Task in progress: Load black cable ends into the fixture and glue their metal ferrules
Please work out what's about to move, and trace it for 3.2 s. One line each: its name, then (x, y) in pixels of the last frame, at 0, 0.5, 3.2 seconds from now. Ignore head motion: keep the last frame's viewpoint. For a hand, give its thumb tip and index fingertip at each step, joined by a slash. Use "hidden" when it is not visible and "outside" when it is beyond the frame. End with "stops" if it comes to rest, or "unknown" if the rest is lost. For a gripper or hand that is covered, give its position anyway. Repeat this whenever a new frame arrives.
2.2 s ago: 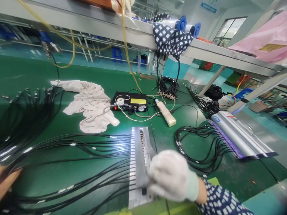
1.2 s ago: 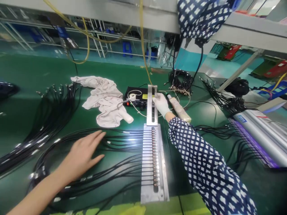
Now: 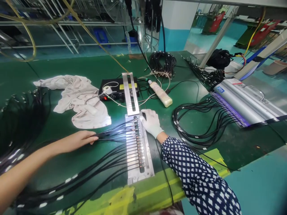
bundle of black cables: (81, 142) (78, 144) (68, 160)
left hand: (100, 136)/(92, 142) (103, 141)/(100, 137) (89, 156)/(83, 162)

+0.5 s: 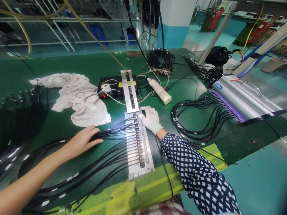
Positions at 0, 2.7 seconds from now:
bundle of black cables: (78, 142) (69, 158)
left hand: (103, 140)/(100, 135) (90, 154)/(84, 160)

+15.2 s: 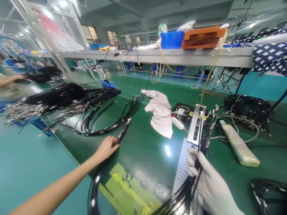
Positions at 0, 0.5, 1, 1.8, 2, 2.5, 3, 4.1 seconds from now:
bundle of black cables: (99, 173) (135, 131) (155, 130) (148, 141) (154, 143) stops
right hand: (196, 153)/(188, 153) outside (185, 163)/(179, 164) (205, 168)/(204, 157) (204, 168)/(202, 160) (203, 168)/(199, 161) (202, 167)/(197, 161) (197, 168)/(195, 162)

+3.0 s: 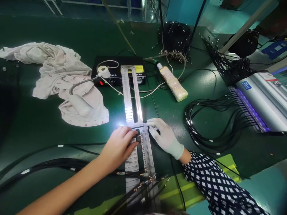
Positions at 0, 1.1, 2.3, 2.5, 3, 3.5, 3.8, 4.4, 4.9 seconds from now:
black cable with metal ferrule: hidden hidden hidden (107, 151) (102, 136) (103, 136) stops
left hand: (137, 141)/(138, 134) (117, 141)/(126, 137) (121, 139)/(131, 134) (107, 154)/(112, 146) (120, 144)/(125, 140) (121, 146)/(131, 139) (120, 146)/(130, 139) (116, 148)/(128, 139) (110, 161)/(111, 161)
right hand: (151, 128)/(145, 126) (147, 132)/(144, 128) (152, 136)/(147, 133) (150, 136)/(146, 133) (149, 135)/(146, 133) (149, 136)/(146, 133) (150, 136)/(146, 133) (149, 135)/(146, 133) (151, 142)/(148, 140)

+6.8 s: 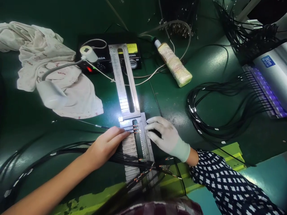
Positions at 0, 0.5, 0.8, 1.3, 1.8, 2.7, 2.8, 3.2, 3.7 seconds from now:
bundle of black cables: (67, 149) (67, 149) (46, 173) (42, 159) (48, 153) stops
black cable with metal ferrule: (111, 136) (106, 138) stops
black cable with metal ferrule: hidden hidden hidden hidden (93, 165) (106, 164) (105, 155) (107, 148) (109, 144)
left hand: (120, 140)/(131, 133) (116, 153)/(122, 144) (78, 190)/(78, 186) (98, 171)/(106, 158) (98, 165)/(99, 164) (105, 164)/(106, 164) (104, 157)/(106, 155) (113, 149)/(121, 143) (113, 147)/(125, 138)

